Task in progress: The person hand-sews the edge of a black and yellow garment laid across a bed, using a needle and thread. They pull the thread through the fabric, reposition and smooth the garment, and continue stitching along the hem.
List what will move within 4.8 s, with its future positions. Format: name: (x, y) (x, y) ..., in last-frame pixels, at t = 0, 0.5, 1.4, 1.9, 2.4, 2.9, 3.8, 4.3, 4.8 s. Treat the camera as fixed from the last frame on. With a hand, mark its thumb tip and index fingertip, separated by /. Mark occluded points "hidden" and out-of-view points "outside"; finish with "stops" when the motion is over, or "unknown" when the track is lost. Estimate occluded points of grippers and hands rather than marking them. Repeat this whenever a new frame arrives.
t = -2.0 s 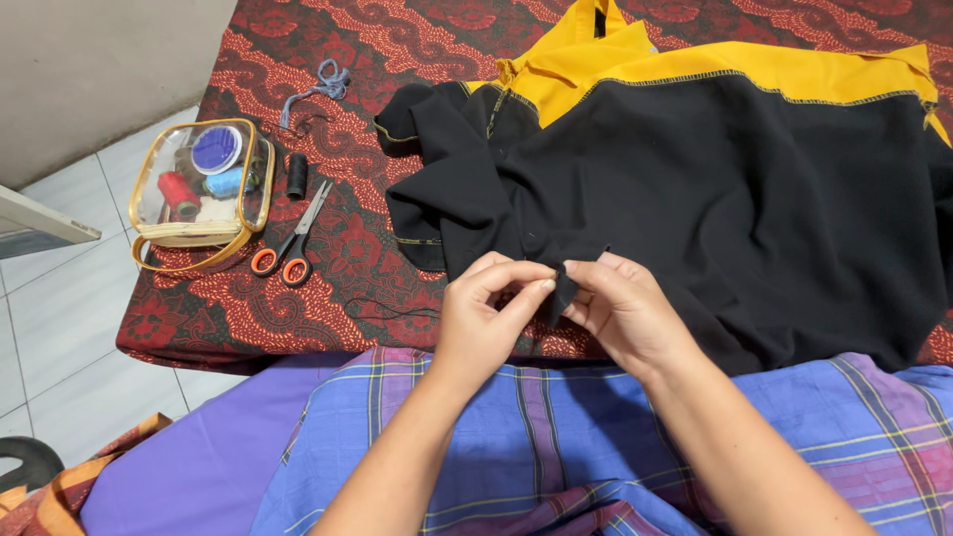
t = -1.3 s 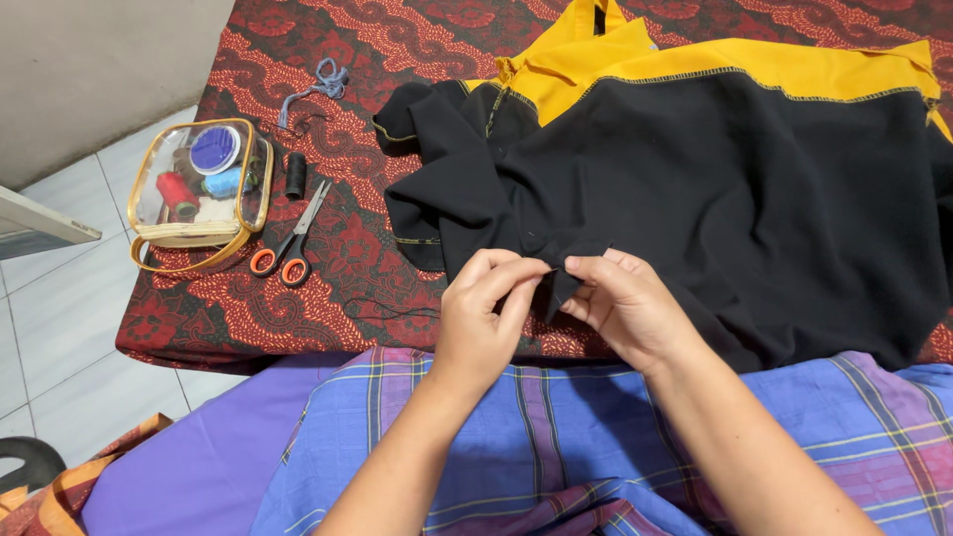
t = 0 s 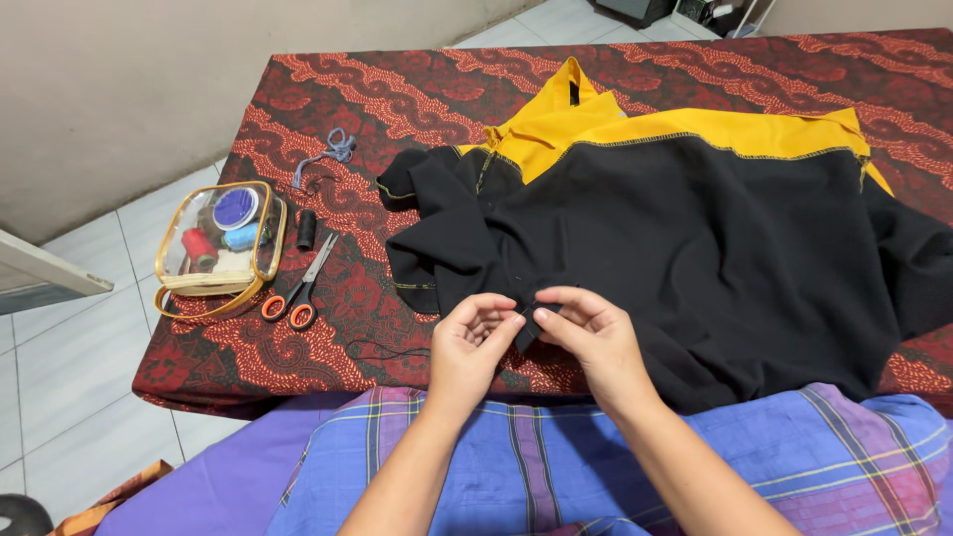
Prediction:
sewing needle: (524, 308) (527, 310) (533, 308) (532, 313) (545, 303) (553, 298) (537, 306) (548, 308) (531, 307)
left hand: (517, 319)/(512, 303) (518, 323)/(514, 307) (518, 320)/(516, 306) (520, 320)/(518, 303) (512, 308)/(531, 320) (506, 302)/(515, 322) (521, 316)/(531, 305) (531, 321)/(539, 310) (520, 317)/(530, 304)
right hand: (544, 315)/(540, 297) (546, 312)/(537, 306) (551, 306)/(543, 304) (549, 310)/(542, 309) (564, 298)/(559, 296) (564, 299)/(560, 296) (548, 301)/(543, 298) (561, 296)/(557, 293) (547, 302)/(539, 297)

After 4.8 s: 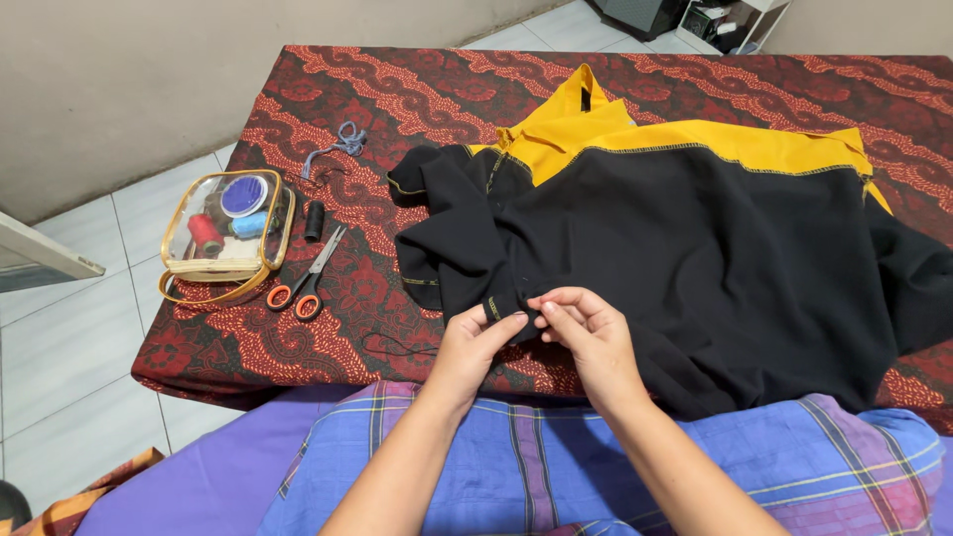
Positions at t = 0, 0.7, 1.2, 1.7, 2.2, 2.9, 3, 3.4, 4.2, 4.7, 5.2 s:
sewing needle: (533, 308) (542, 308) (538, 311) (536, 309) (548, 294) (636, 271) (679, 258) (704, 270) (765, 298) stops
black thread strand: (395, 345) (393, 344) (391, 344) (393, 346) (393, 346) (414, 349) (609, 284) hidden hidden (534, 307) (617, 280)
left hand: (521, 318)/(532, 306) (528, 325)/(537, 312) (527, 324)/(535, 312) (522, 321)/(529, 309) (506, 303)/(525, 325) (506, 306)/(524, 326) (497, 303)/(516, 323) (493, 300)/(509, 326) (480, 296)/(492, 321) (487, 301)/(502, 320) (489, 297)/(504, 315)
right hand: (549, 305)/(542, 298) (563, 305)/(555, 299) (554, 309)/(547, 305) (554, 306)/(546, 303) (568, 296)/(562, 296) (684, 257)/(676, 262) (730, 249)/(719, 255) (926, 269)/(917, 271) (766, 278)/(782, 259) (535, 304)/(539, 314) (627, 271)/(622, 291)

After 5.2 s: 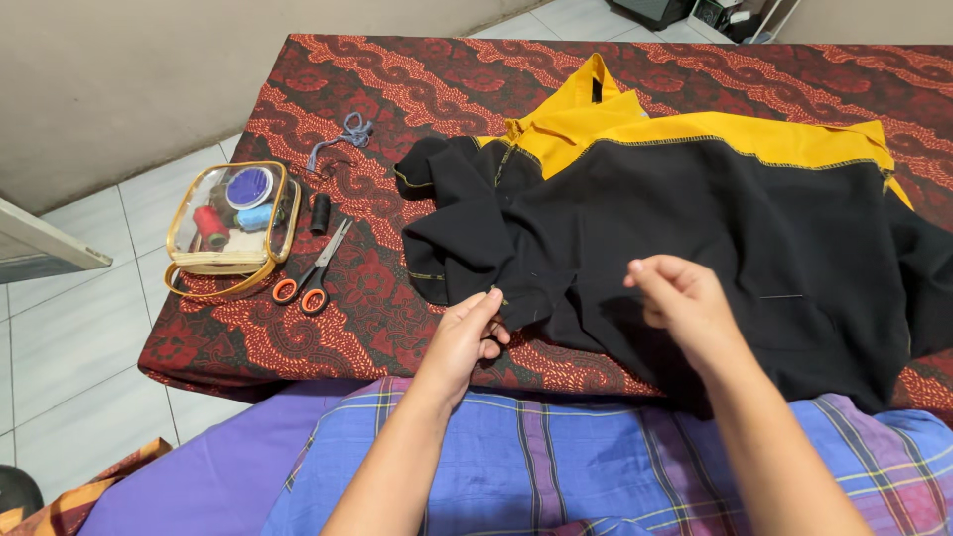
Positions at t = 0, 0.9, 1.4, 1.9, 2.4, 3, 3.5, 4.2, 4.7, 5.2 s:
black thread strand: (625, 275) (743, 275) (733, 272) (705, 302) (702, 312) (598, 305) (640, 294) (683, 324) stops
left hand: (495, 291)/(510, 310) (497, 292)/(507, 310) (478, 311)/(485, 291) (452, 311)/(462, 302) (492, 323)/(487, 327) (471, 304)/(475, 316) (468, 300)/(465, 310) (491, 322)/(481, 306) (517, 281)/(513, 278) (541, 304)/(540, 284)
right hand: (636, 266)/(630, 286) (756, 261)/(747, 278) (743, 262)/(736, 278) (725, 270)/(737, 264) (542, 331)/(548, 332) (601, 301)/(640, 318) (638, 293)/(676, 315) (529, 338)/(529, 294) (572, 300)/(568, 284) (571, 310)/(565, 294)

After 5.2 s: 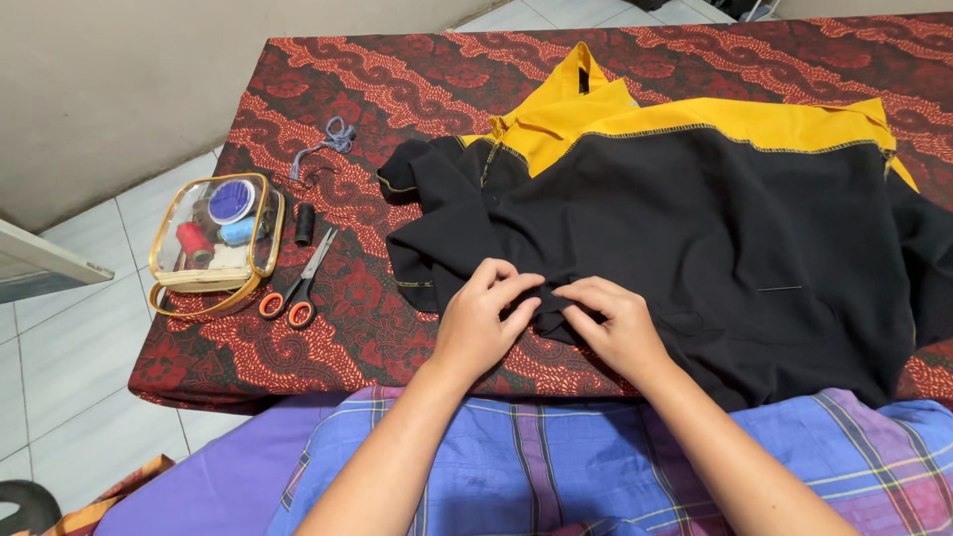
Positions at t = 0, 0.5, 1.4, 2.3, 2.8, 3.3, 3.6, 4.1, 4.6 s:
black thread strand: (681, 319) (681, 319) (681, 319) (681, 319) (681, 319) (565, 318) (547, 322) (557, 311) (545, 318)
left hand: (536, 303)/(535, 283) (503, 280)/(501, 280) (529, 301)/(520, 289) (520, 295)/(516, 290) (515, 316)/(488, 294) (512, 304)/(501, 309) (509, 302)/(504, 296) (491, 284)/(498, 289) (495, 283)/(487, 293)
right hand: (567, 308)/(561, 292) (566, 307)/(559, 292) (566, 308)/(558, 292) (566, 308)/(557, 292) (573, 310)/(572, 288) (573, 317)/(568, 311) (554, 327)/(554, 319) (569, 309)/(559, 318) (562, 312)/(555, 321)

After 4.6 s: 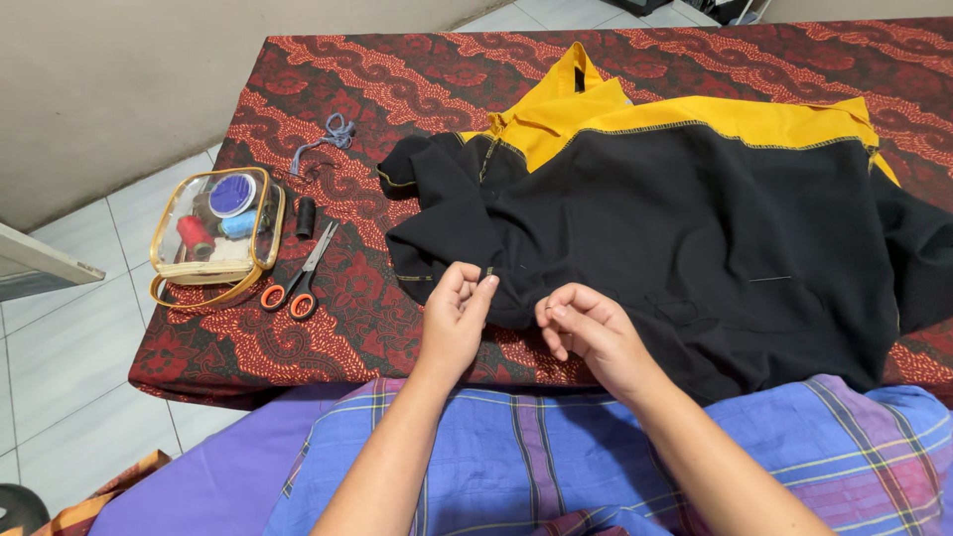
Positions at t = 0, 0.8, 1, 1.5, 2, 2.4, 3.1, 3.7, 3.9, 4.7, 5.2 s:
sewing needle: (770, 278) (770, 278) (770, 278) (770, 278) (770, 278) (770, 278) (764, 280) (557, 305) (549, 306) hidden hidden
black thread strand: (543, 311) (599, 298) (603, 298) (596, 304) (822, 322) hidden hidden hidden hidden hidden hidden
left hand: (493, 278)/(485, 289) (476, 271)/(473, 281) (476, 270)/(473, 280) (453, 266)/(454, 273) (431, 262)/(434, 270) (419, 258)/(422, 270) (427, 265)/(430, 273) (530, 309)/(539, 298) (533, 314)/(540, 303) (351, 261)/(357, 266) outside
right hand: (559, 306)/(552, 315) (612, 297)/(607, 301) (614, 297)/(610, 301) (613, 304)/(603, 312) (849, 325)/(827, 326) (891, 351)/(897, 360) (778, 285)/(783, 275) (570, 312)/(563, 305) (547, 312)/(543, 306) (564, 386)/(552, 387) (620, 359)/(609, 344)

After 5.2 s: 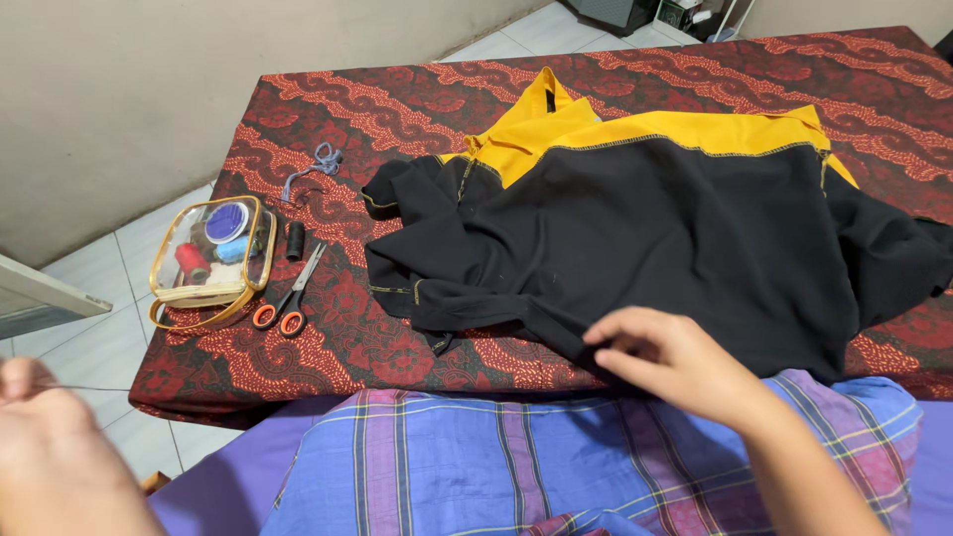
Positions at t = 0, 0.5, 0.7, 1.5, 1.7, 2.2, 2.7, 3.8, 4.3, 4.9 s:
black and yellow garment: (619, 247) (622, 247) (624, 246) (617, 236) (620, 234) stops
sewing needle: hidden hidden hidden (445, 303) (448, 297) (453, 293) (452, 302) (448, 275) stops
black thread strand: hidden hidden hidden (455, 344) (459, 343) (568, 347) (568, 347) (499, 351) (478, 344) (496, 342)
left hand: outside (436, 292)/(442, 292) (456, 312)/(459, 309) (436, 312)/(435, 312) (438, 305)/(436, 304) (447, 305)/(445, 303) (453, 320)/(455, 319) (450, 293)/(457, 293) stops
right hand: (603, 364)/(593, 351) (553, 321)/(531, 334) (555, 317)/(543, 331) (614, 345)/(631, 326) (751, 323)/(779, 297) (732, 323)/(719, 325) (602, 325)/(602, 316) (539, 338)/(516, 339) (548, 341)/(567, 307) (548, 332)/(554, 328)

